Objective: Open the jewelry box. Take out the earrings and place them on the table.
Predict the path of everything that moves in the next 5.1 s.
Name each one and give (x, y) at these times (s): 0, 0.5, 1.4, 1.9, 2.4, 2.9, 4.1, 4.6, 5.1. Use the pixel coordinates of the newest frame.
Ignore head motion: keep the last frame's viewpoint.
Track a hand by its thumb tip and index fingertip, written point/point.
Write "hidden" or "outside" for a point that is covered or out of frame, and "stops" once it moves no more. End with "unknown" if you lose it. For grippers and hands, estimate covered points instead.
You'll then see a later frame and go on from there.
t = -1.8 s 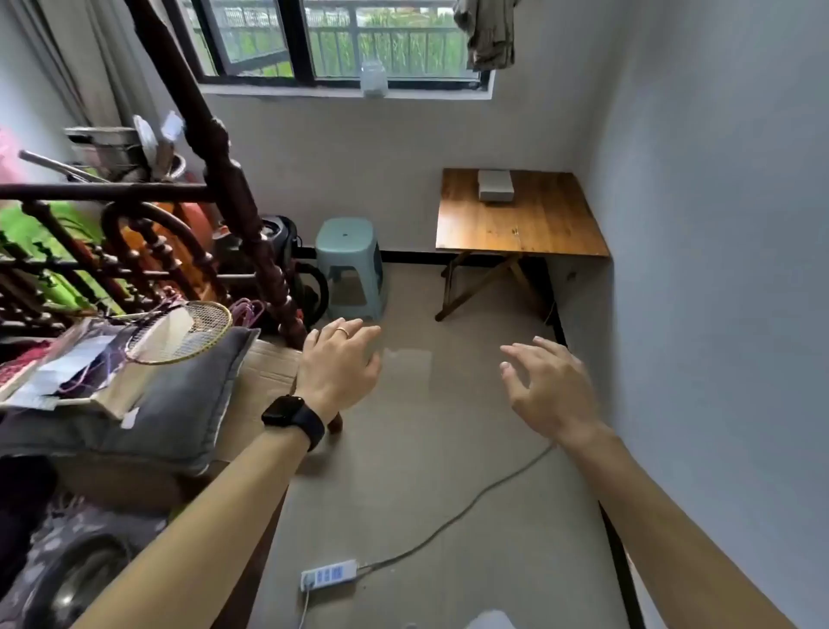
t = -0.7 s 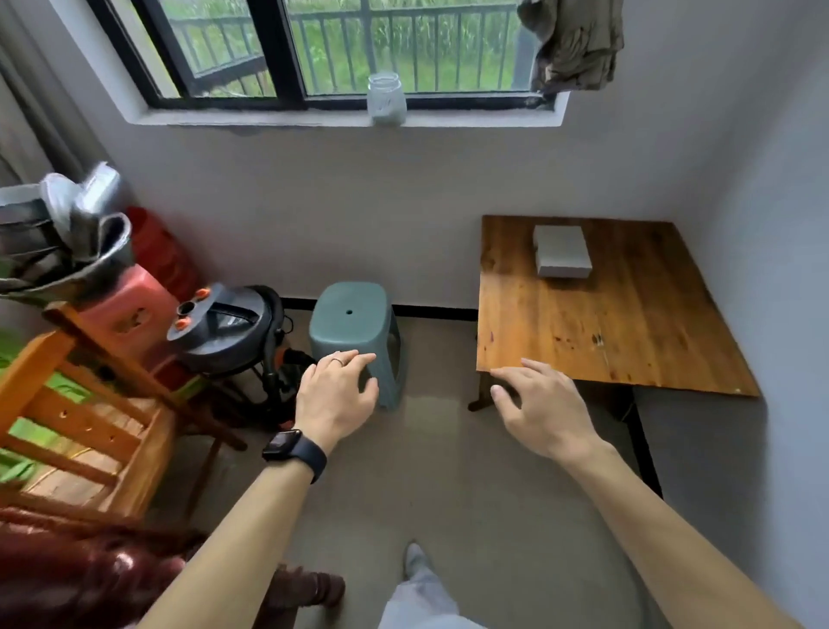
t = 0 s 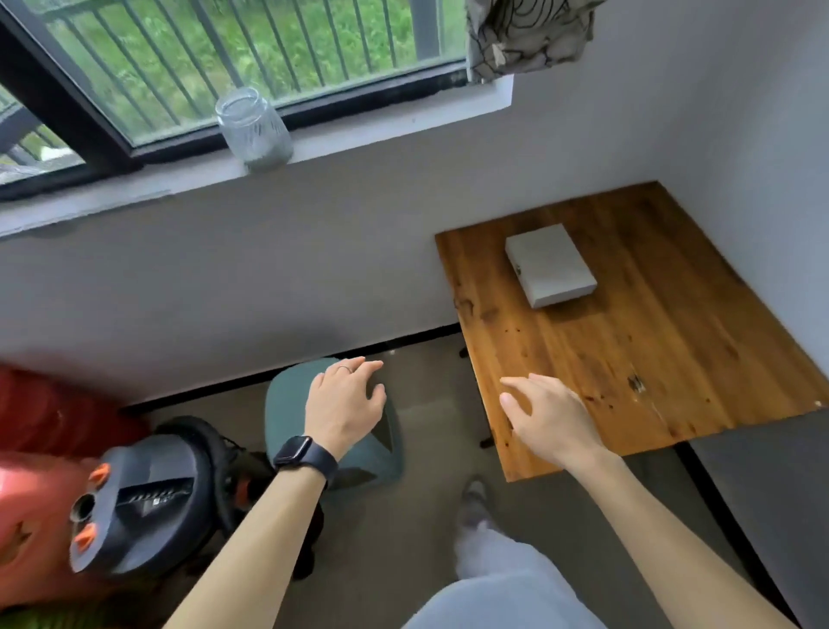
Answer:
gray jewelry box: (551, 266) (551, 266) (548, 262) (505, 301) (485, 314) (482, 314) (541, 294) (553, 292) (558, 303)
left hand: (378, 386)/(378, 361) (432, 273)/(442, 268) (523, 248)/(540, 240) (479, 288)/(497, 279) (459, 302)/(480, 293) (451, 308)/(478, 292) (564, 231)/(574, 225) (575, 236)/(586, 227) (543, 265)/(556, 252)
right hand: (507, 392)/(503, 379) (503, 297)/(507, 297) (511, 277)/(543, 264) (474, 315)/(499, 307) (454, 325)/(481, 321) (463, 331)/(488, 332) (503, 329)/(532, 347) (514, 325)/(546, 339) (554, 257)/(572, 256)

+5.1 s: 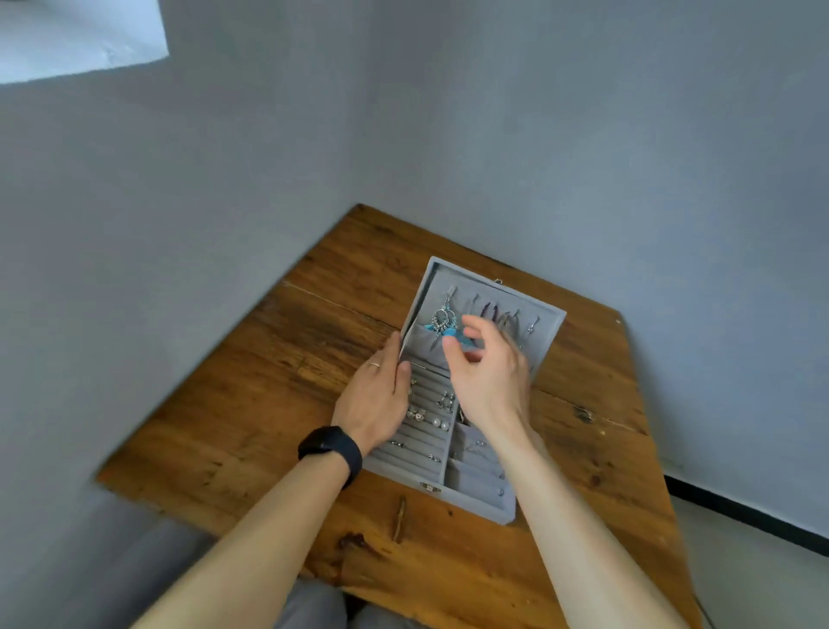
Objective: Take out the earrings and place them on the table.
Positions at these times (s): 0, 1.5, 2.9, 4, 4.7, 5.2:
turquoise feather earring: (444, 326) (401, 546) (254, 604) (199, 491) (234, 467) (231, 465)
turquoise feather earring: (455, 332) (423, 542) (355, 570) (253, 504) (269, 476) (262, 472)
left hand: (405, 360)/(393, 329) (433, 471)/(447, 473) (298, 520)/(295, 524) (250, 428)/(237, 437) (239, 426)/(240, 412) (231, 446)/(243, 421)
right hand: (448, 336)/(461, 318) (448, 485)/(442, 482) (386, 543)/(379, 529) (265, 442)/(257, 435) (277, 441)/(292, 414) (267, 447)/(278, 431)

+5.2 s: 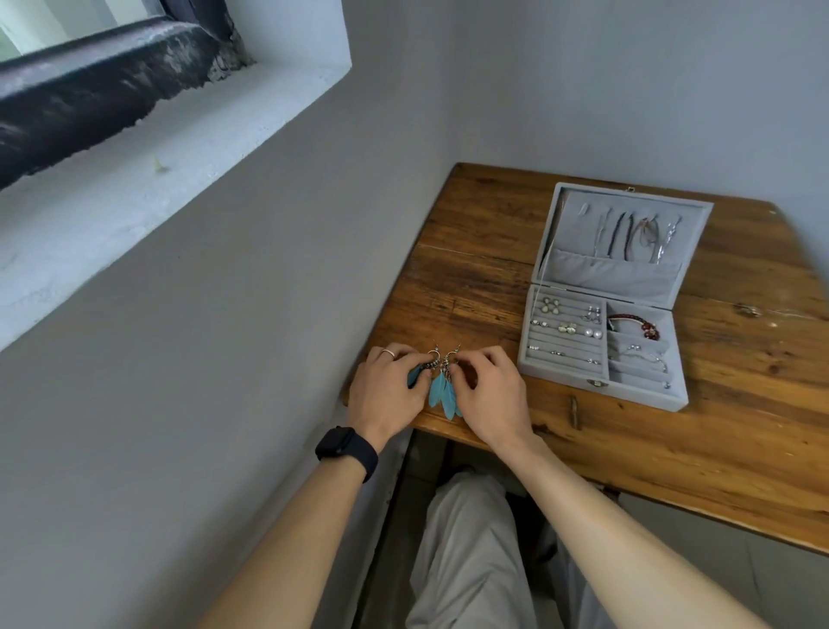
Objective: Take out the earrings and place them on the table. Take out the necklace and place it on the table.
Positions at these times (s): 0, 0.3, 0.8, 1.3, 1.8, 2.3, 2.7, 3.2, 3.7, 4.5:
thin silver pendant necklace: (601, 232) (601, 232) (601, 232) (601, 232) (601, 232) (602, 219) (622, 220) (675, 147) (725, 285) (660, 463)
left hand: (428, 368)/(429, 351) (431, 368)/(429, 347) (473, 368)/(464, 335) (562, 297)/(553, 271) (577, 216)/(563, 166) (558, 225)/(557, 181) (556, 224)/(552, 180) (632, 164)/(638, 114) (737, 257)/(732, 268) (643, 380)/(646, 385)
right hand: (454, 366)/(457, 355) (458, 368)/(458, 353) (535, 375)/(524, 354) (638, 299)/(628, 282) (608, 224)/(611, 232) (613, 217)/(616, 226) (646, 170)/(641, 172) (710, 94)/(703, 107) (769, 248)/(763, 259) (706, 520)/(696, 529)

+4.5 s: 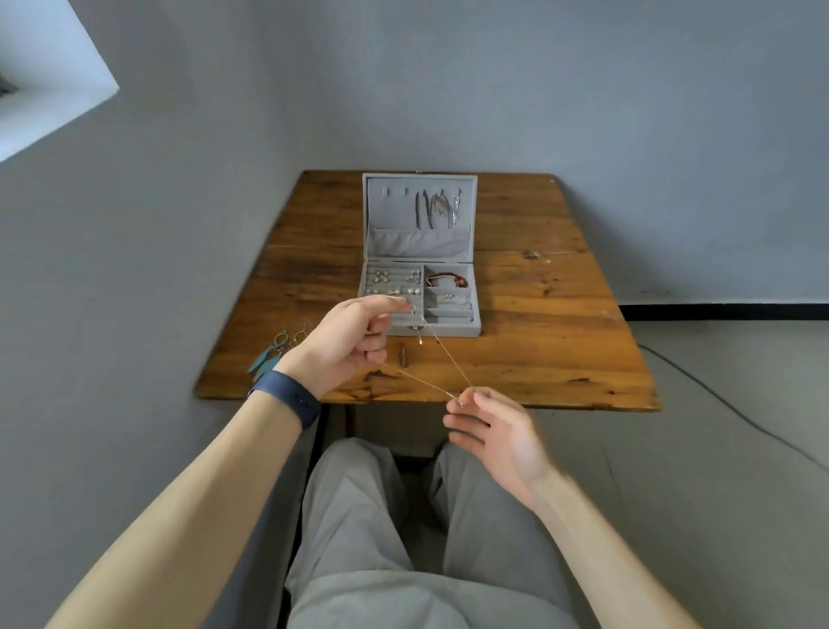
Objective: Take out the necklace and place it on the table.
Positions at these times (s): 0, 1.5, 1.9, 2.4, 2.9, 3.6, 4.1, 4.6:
thin silver pendant necklace: (438, 367) (563, 360) (580, 352) (590, 340) (582, 348) stops
left hand: (404, 305)/(412, 310) (551, 294)/(558, 298) (568, 290)/(567, 300) (556, 310)/(547, 305) (576, 303)/(586, 300) (566, 296)/(577, 301) (569, 326)/(571, 305) (572, 322)/(569, 304)
right hand: (471, 398)/(458, 403) (578, 421)/(580, 399) (598, 404)/(593, 388) (647, 376)/(641, 364) (619, 397)/(607, 381) (612, 404)/(611, 381) (599, 404)/(605, 382) (583, 420)/(602, 393)

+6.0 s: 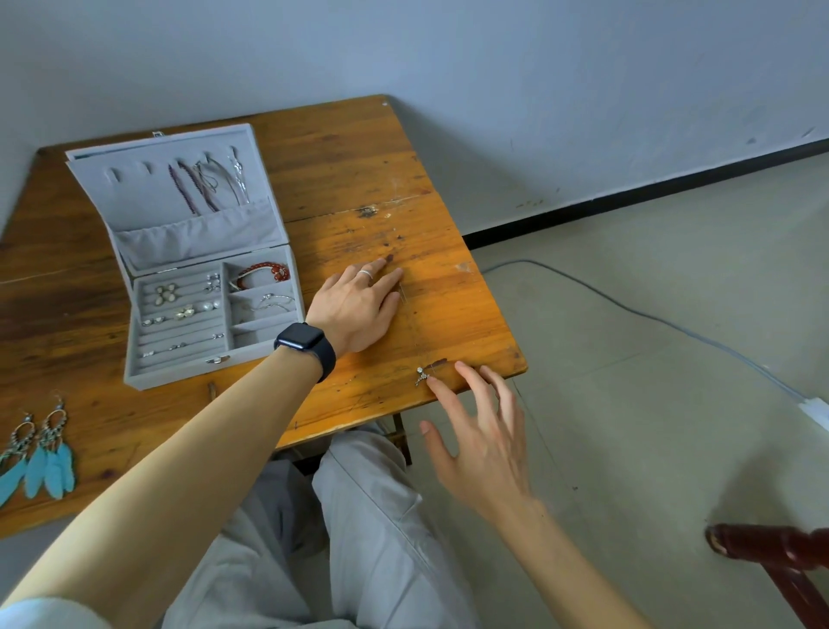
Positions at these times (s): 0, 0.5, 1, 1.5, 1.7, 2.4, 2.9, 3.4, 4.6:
dark red cord necklace: (190, 187) (190, 187) (190, 187) (190, 187) (190, 187) (175, 181) (83, 141) outside (180, 413)
left hand: (397, 290)/(399, 265) (364, 301)/(362, 269) (226, 344)/(216, 295) (110, 273)/(92, 224) (85, 220)/(34, 159) (105, 191)/(57, 142) (68, 166)/(13, 109) outside (41, 326)/(83, 328)
right hand: (432, 420)/(436, 383) (447, 389)/(445, 361) (309, 325)/(303, 293) (218, 244)/(211, 218) (206, 192)/(206, 170) (189, 161)/(188, 160) (78, 66)/(78, 66) outside (274, 479)/(254, 480)

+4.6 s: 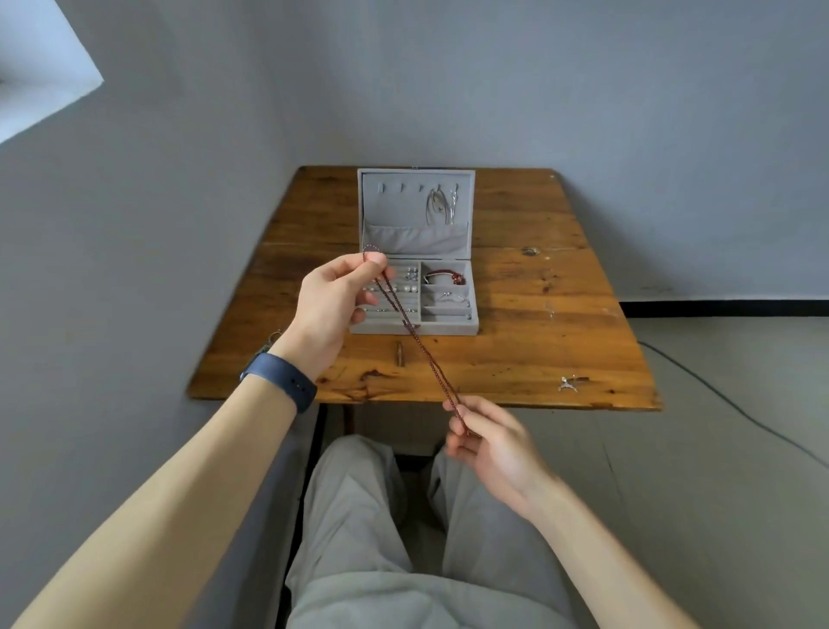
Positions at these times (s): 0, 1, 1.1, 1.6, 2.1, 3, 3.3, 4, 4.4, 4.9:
dark red cord necklace: (417, 340) (468, 359) (471, 361) (486, 374) (558, 361) (605, 323) (603, 323) (601, 318) (595, 307) (595, 307)
left hand: (380, 257)/(388, 267) (412, 303)/(406, 303) (407, 311)/(401, 311) (405, 311)/(410, 326) (494, 277)/(497, 284) (577, 269)/(569, 267) (573, 272)/(566, 271) (564, 266)/(560, 267) (556, 299)/(556, 288) (481, 329)/(484, 303)
right hand: (456, 412)/(442, 408) (546, 405)/(539, 395) (559, 400)/(554, 391) (572, 409)/(571, 404) (606, 451)/(602, 444) (601, 405)/(597, 412) (599, 396)/(594, 412) (600, 392)/(593, 412) (630, 415)/(623, 417) (542, 345)/(537, 329)

